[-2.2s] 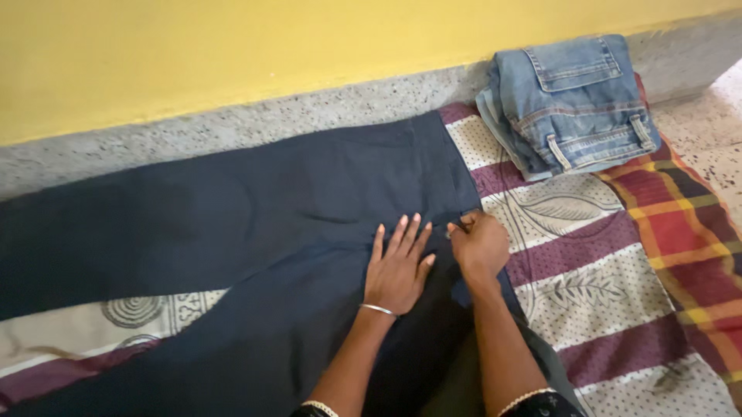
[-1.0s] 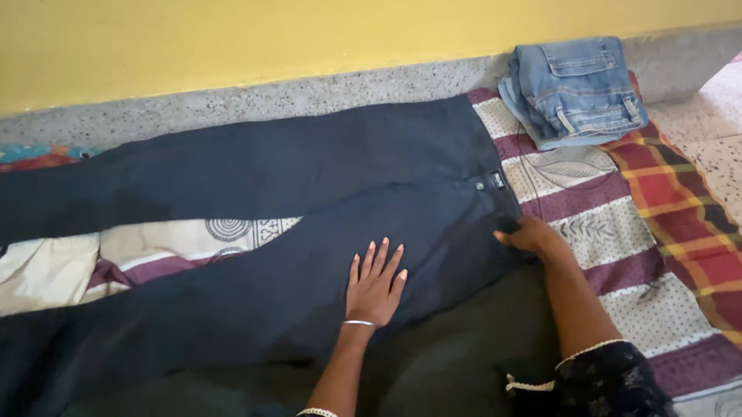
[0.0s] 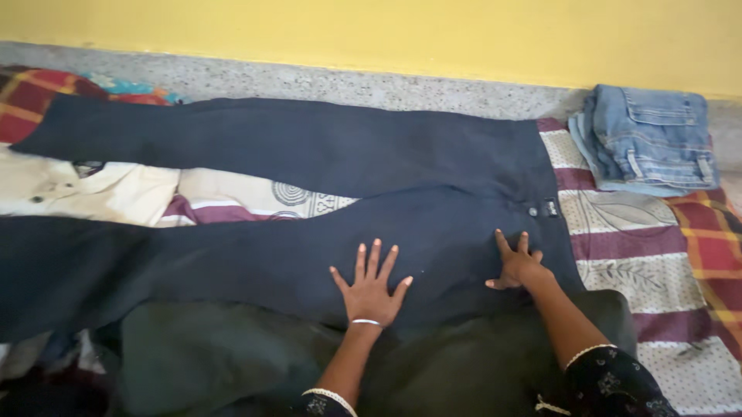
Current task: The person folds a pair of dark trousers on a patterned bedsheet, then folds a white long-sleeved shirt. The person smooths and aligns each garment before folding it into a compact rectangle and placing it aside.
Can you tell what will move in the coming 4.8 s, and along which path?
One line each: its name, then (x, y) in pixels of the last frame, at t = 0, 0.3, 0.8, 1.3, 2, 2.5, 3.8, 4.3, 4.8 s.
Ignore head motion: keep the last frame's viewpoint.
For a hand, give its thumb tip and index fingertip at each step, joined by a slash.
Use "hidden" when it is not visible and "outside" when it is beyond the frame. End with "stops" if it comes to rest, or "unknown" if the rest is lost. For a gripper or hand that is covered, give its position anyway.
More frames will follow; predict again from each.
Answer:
dark navy trousers: (365, 199) (365, 199) (365, 199) (365, 199) (365, 199) (365, 199) (365, 199) (375, 193) (391, 198)
left hand: (407, 281)/(392, 248) (346, 266)/(321, 245) (341, 269)/(325, 245) (350, 269)/(329, 246) (416, 239)/(411, 209) (417, 240)/(410, 211) (394, 135)/(387, 134) (391, 137)/(390, 123) (389, 186)/(389, 183)
right hand: (488, 285)/(501, 232) (479, 271)/(499, 238) (350, 278)/(343, 251) (464, 221)/(485, 205) (455, 152)/(460, 134) (449, 136)/(466, 120) (491, 146)/(498, 129) (503, 136)/(506, 122) (550, 172)/(542, 163)

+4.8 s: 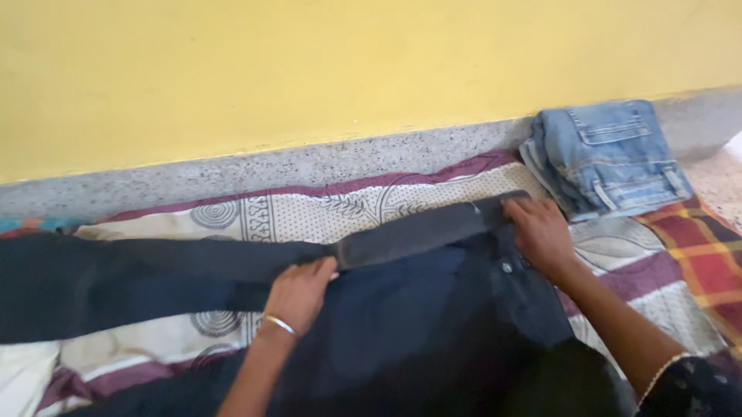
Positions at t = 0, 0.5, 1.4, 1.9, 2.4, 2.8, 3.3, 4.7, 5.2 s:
dark navy trousers: (330, 295) (293, 372) (296, 379) (295, 385) (271, 359) (261, 338) (260, 345) (263, 352) (261, 353)
left hand: (328, 276)/(328, 271) outside/(352, 402) outside outside (254, 409)/(265, 397) outside/(261, 416) outside outside outside/(394, 406)
right hand: (517, 221)/(506, 212) (554, 334)/(544, 321) (573, 357)/(553, 337) (557, 343)/(556, 323) (539, 343)/(545, 324) outside/(493, 385) (490, 400)/(486, 386) outside/(491, 390) (504, 387)/(507, 367)

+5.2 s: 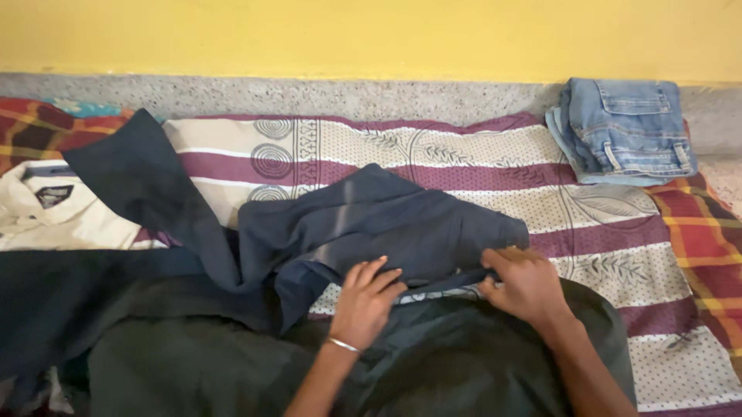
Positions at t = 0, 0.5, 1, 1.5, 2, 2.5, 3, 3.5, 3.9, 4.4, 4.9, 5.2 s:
dark navy trousers: (307, 229) (321, 232) (338, 221) (340, 205) (346, 235) (348, 246) (352, 257) (354, 257) (342, 254) stops
left hand: (390, 296)/(400, 283) (324, 277)/(326, 267) (320, 191)/(322, 180) (357, 257)/(364, 243) (368, 309)/(379, 287) (387, 272)/(388, 271) (403, 153)/(396, 151) (413, 155)/(396, 158) (427, 175)/(423, 150) (375, 197)/(370, 171) (339, 236)/(333, 209) (330, 257)/(326, 233)
right hand: (486, 279)/(490, 264) (538, 237)/(544, 225) (555, 183)/(565, 174) (569, 197)/(575, 183) (586, 240)/(586, 227) (566, 224)/(568, 224) (509, 172)/(517, 161) (508, 169)/(520, 170) (464, 169)/(473, 146) (466, 183)/(468, 158) (477, 200)/(500, 181) (372, 249)/(376, 222)

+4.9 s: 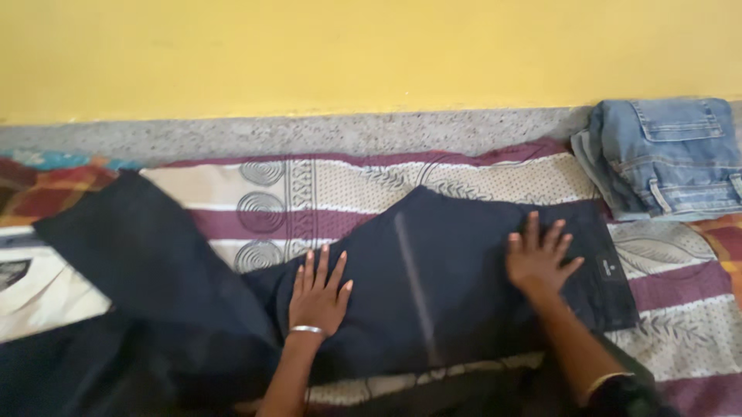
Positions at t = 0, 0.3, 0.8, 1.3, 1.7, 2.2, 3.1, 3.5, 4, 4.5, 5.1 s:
dark navy trousers: (359, 301) (359, 301) (359, 301) (359, 301) (351, 302) (378, 300) (359, 317) (329, 328) (272, 344) (315, 326) (332, 321)
left hand: (350, 285)/(343, 253) (340, 313)/(335, 282) (219, 302)/(188, 283) (197, 291)/(155, 293) (198, 279)/(167, 261) (363, 127)/(335, 88) outside outside outside outside outside
right hand: (512, 235)/(538, 211) (390, 303)/(394, 270) (389, 324)/(388, 288) (391, 298)/(390, 268) (391, 282)/(388, 254) (409, 270)/(414, 244) (421, 255)/(432, 221) (320, 308)/(319, 276) (328, 303)/(331, 268) (259, 318)/(260, 281) (274, 309)/(274, 273)

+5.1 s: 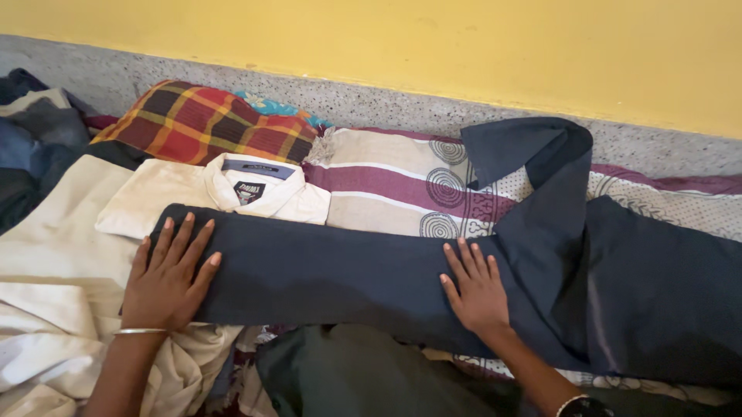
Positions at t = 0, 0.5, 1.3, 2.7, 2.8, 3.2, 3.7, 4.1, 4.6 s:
dark navy trousers: (522, 301) (522, 301) (500, 309) (518, 280) (518, 280) (514, 286) (504, 285) stops
left hand: (217, 262)/(208, 221) (207, 265)/(200, 224) (363, 221)/(347, 202) (413, 220)/(411, 191) (412, 219)/(407, 191) (349, 205)/(333, 204) (270, 248)/(253, 252) (186, 218)/(170, 230) (172, 225)/(147, 235)
right hand: (442, 277)/(447, 244) (373, 303)/(365, 276) (565, 168)/(595, 157) (442, 176)/(425, 198) (433, 182)/(423, 184) (416, 200)/(410, 176) (318, 322)/(302, 291) (408, 254)/(409, 223) (437, 282)/(431, 252)

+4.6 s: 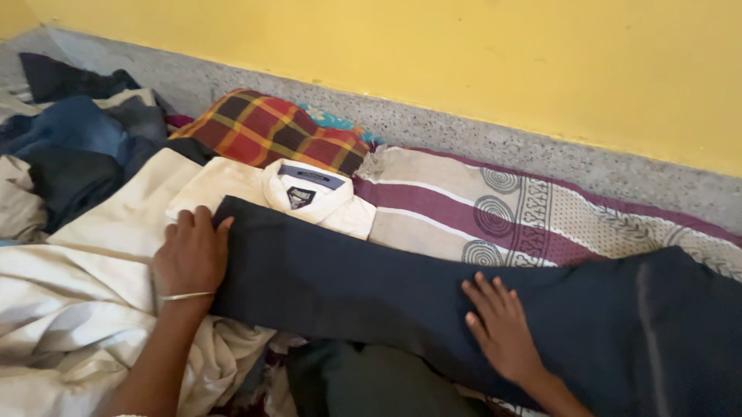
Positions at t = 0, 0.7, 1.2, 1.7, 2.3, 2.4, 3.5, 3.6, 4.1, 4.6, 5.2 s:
dark navy trousers: (545, 336) (535, 331) (531, 321) (529, 319) (536, 320) (535, 320) (529, 320) (532, 320) (540, 334) stops
left hand: (230, 223)/(208, 229) (229, 198)/(202, 203) (236, 195)/(213, 206) (237, 198)/(214, 209) (232, 210)/(214, 210) (228, 206)/(215, 208) (226, 205)/(210, 208) (225, 208)/(207, 211) (241, 237)/(257, 214) (400, 308)/(407, 273) (294, 259)/(274, 220)
right hand: (470, 319)/(467, 286) (497, 261)/(504, 263) (422, 308)/(427, 265) (306, 269)/(322, 222) (350, 235)/(360, 232) (352, 232)/(361, 229) (285, 287)/(273, 253) (313, 277)/(312, 240) (526, 300)/(543, 267) (413, 337)/(437, 290) (412, 352)/(430, 298)

